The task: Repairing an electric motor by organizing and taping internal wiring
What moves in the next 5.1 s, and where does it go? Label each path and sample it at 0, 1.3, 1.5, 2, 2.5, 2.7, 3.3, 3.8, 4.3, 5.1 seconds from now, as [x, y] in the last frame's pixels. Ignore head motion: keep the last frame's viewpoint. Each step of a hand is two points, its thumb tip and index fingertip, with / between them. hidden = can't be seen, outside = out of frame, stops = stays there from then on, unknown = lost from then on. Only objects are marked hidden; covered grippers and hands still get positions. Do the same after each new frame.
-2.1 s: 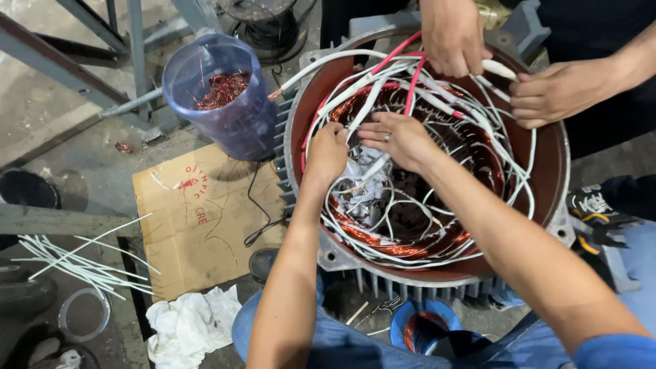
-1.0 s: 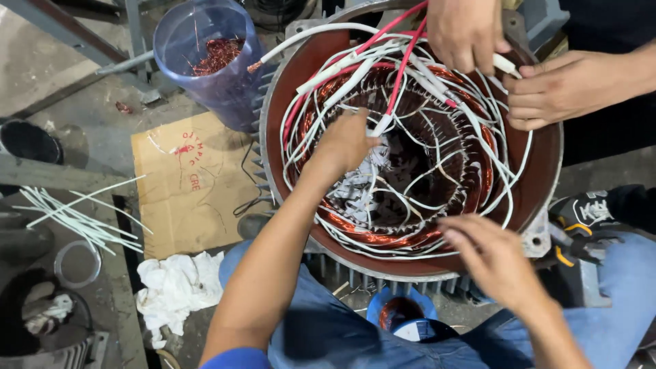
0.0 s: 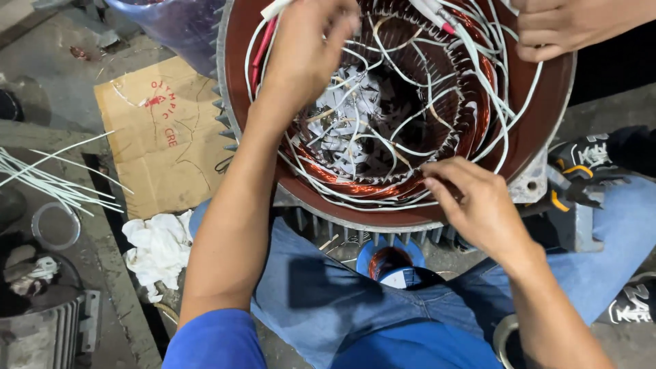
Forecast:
thin white-sleeved spliced wire: [390, 147] [377, 142] [382, 143] [382, 144] [367, 129] [366, 131] [368, 134] [364, 131] [370, 133] [362, 134]
left hand: [355, 44]/[367, 47] [339, 132]/[348, 127] [355, 147]/[356, 140] [359, 145]/[355, 146] [344, 134]/[340, 134] [353, 139]/[351, 137] [353, 137]/[351, 143] [351, 137]/[347, 138] [353, 137]/[356, 138] [348, 136]/[350, 139]
right hand: [424, 185]/[419, 172] [392, 167]/[390, 145] [413, 135]/[415, 111] [417, 153]/[416, 140] [380, 146]/[381, 145] [381, 145]/[380, 141] [379, 148]/[380, 151] [370, 140]/[369, 138] [376, 143]/[374, 145] [368, 143]/[369, 144]

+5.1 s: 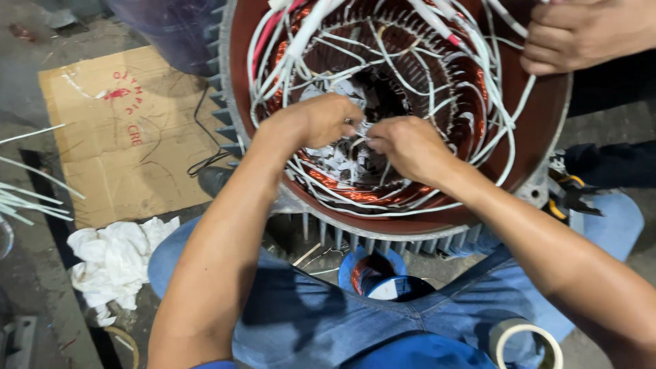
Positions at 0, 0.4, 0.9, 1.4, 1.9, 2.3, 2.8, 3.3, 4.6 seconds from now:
roll of masking tape: [526, 345] [526, 345] [527, 354] [610, 278] [431, 148] [430, 146] [486, 168] [369, 156] [354, 167]
thin white-sleeved spliced wire: [362, 137] [364, 143] [378, 141] [372, 137] [372, 137] [372, 137] [372, 137] [399, 156] [378, 132]
left hand: [351, 138]/[350, 142] [354, 135]/[355, 143] [360, 122]/[369, 110] [437, 235]/[435, 252] [397, 341]/[382, 339] [358, 332]/[347, 323] [369, 99]/[377, 104] [359, 129]/[355, 131] [363, 129]/[354, 132]
right hand: [369, 146]/[370, 147] [376, 158]/[376, 161] outside/[541, 358] [575, 323]/[556, 296] [429, 188]/[441, 171] [427, 172]/[440, 168] [482, 202]/[474, 184] [384, 157]/[364, 168] [392, 132]/[394, 123]

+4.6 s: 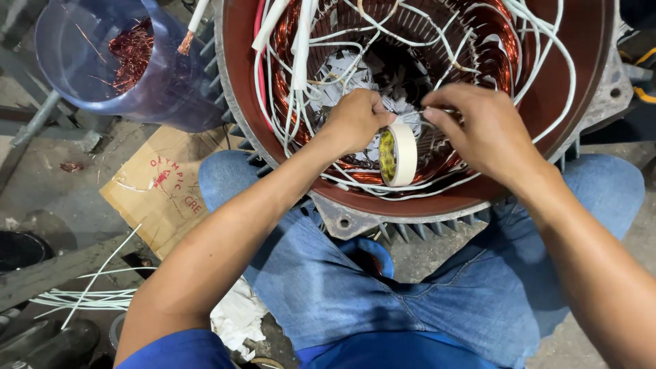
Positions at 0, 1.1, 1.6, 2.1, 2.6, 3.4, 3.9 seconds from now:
roll of masking tape: [398, 155] [390, 148] [374, 98] [389, 69] [397, 127] [383, 153] [391, 147]
thin white-sleeved spliced wire: [408, 114] [397, 116] [396, 120] [391, 114] [376, 116] [406, 113] [410, 108]
left hand: [390, 116]/[381, 122] [384, 113]/[380, 117] [385, 125]/[386, 103] [371, 112]/[375, 113] [372, 111]/[383, 118] [377, 105]/[382, 107] [385, 107]/[383, 104]
right hand: [425, 112]/[422, 101] [393, 136]/[384, 121] [410, 132]/[368, 87] [386, 96]/[410, 64] [397, 169]/[408, 124] [386, 85]/[382, 98] [386, 112]/[384, 122]

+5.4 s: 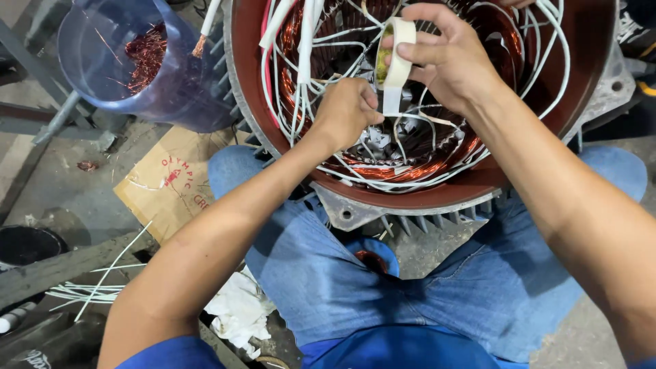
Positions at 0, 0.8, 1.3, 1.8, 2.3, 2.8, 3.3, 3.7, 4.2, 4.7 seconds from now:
roll of masking tape: [395, 53] [413, 147] [396, 145] [396, 143] [391, 143] [383, 140] [387, 97] [392, 132] [409, 56] [427, 108]
thin white-sleeved spliced wire: [400, 115] [403, 108] [412, 116] [412, 114] [403, 117] [403, 118] [409, 116] [428, 124] [405, 112] [376, 113]
left hand: [381, 119]/[376, 111] [399, 109]/[388, 113] [386, 113]/[384, 113] [380, 110]/[386, 106] [366, 108]/[398, 94] [374, 112]/[379, 112] [380, 110]/[380, 114] [377, 105]/[378, 110] [391, 120]/[382, 116] [376, 113]/[380, 119]
right hand: [398, 51]/[403, 16] [398, 152]/[405, 125] [388, 170]/[402, 152] [388, 95]/[378, 96] [401, 131]/[390, 110] [408, 119]/[390, 114] [415, 112]/[399, 104] [373, 84]/[381, 85] [409, 76]/[429, 42] [414, 143]/[450, 93]

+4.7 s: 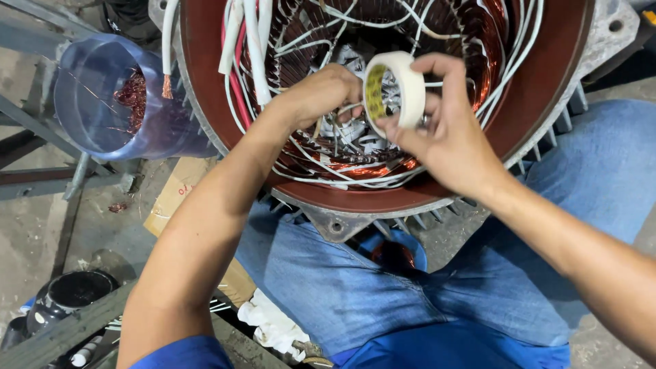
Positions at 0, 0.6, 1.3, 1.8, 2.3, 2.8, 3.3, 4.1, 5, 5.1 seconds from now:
roll of masking tape: [394, 94] [373, 134] [371, 117] [379, 42] [404, 144] [402, 153] [453, 214] [547, 326] stops
thin white-sleeved spliced wire: [354, 106] [387, 97] [388, 96] [383, 95] [375, 108] [399, 99] [398, 93] [387, 97] [373, 98] [364, 100]
left hand: [354, 105]/[358, 110] [369, 103]/[365, 99] [362, 90]/[362, 93] [375, 102]/[359, 114] [393, 88]/[372, 109] [394, 104]/[390, 111] [401, 88]/[397, 92] [373, 106]/[370, 107] [361, 99]/[361, 102] [357, 117]/[357, 109]
right hand: [389, 134]/[413, 73] [381, 188]/[383, 181] [349, 76]/[357, 67] [374, 74]/[384, 8] [428, 75]/[393, 119] [383, 111]/[381, 116] [367, 111]/[376, 117] [502, 323]/[489, 267] [385, 99]/[384, 100] [378, 104]/[374, 99]

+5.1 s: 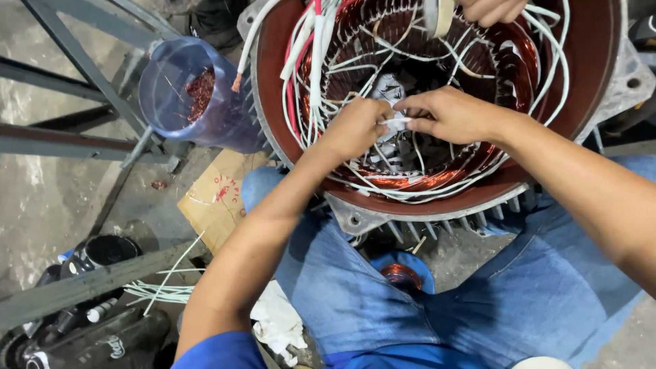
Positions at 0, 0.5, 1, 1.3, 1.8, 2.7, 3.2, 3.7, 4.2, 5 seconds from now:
thin white-sleeved spliced wire: [397, 121] [401, 130] [421, 131] [417, 132] [423, 130] [391, 139] [390, 138] [393, 138] [401, 132] [409, 134]
left hand: [388, 135]/[390, 128] [397, 138]/[395, 144] [418, 137]/[412, 145] [411, 148]/[393, 148] [427, 139]/[414, 146] [387, 153]/[380, 156] [389, 146]/[382, 154] [389, 146]/[381, 151] [389, 145]/[368, 153] [394, 143]/[397, 142]
right hand: [408, 125]/[405, 121] [408, 132]/[409, 131] [427, 132]/[420, 132] [424, 138]/[427, 132] [430, 132]/[434, 131] [393, 139]/[417, 149] [399, 141]/[408, 141] [397, 139]/[406, 156] [422, 160]/[405, 139] [428, 145]/[431, 132]

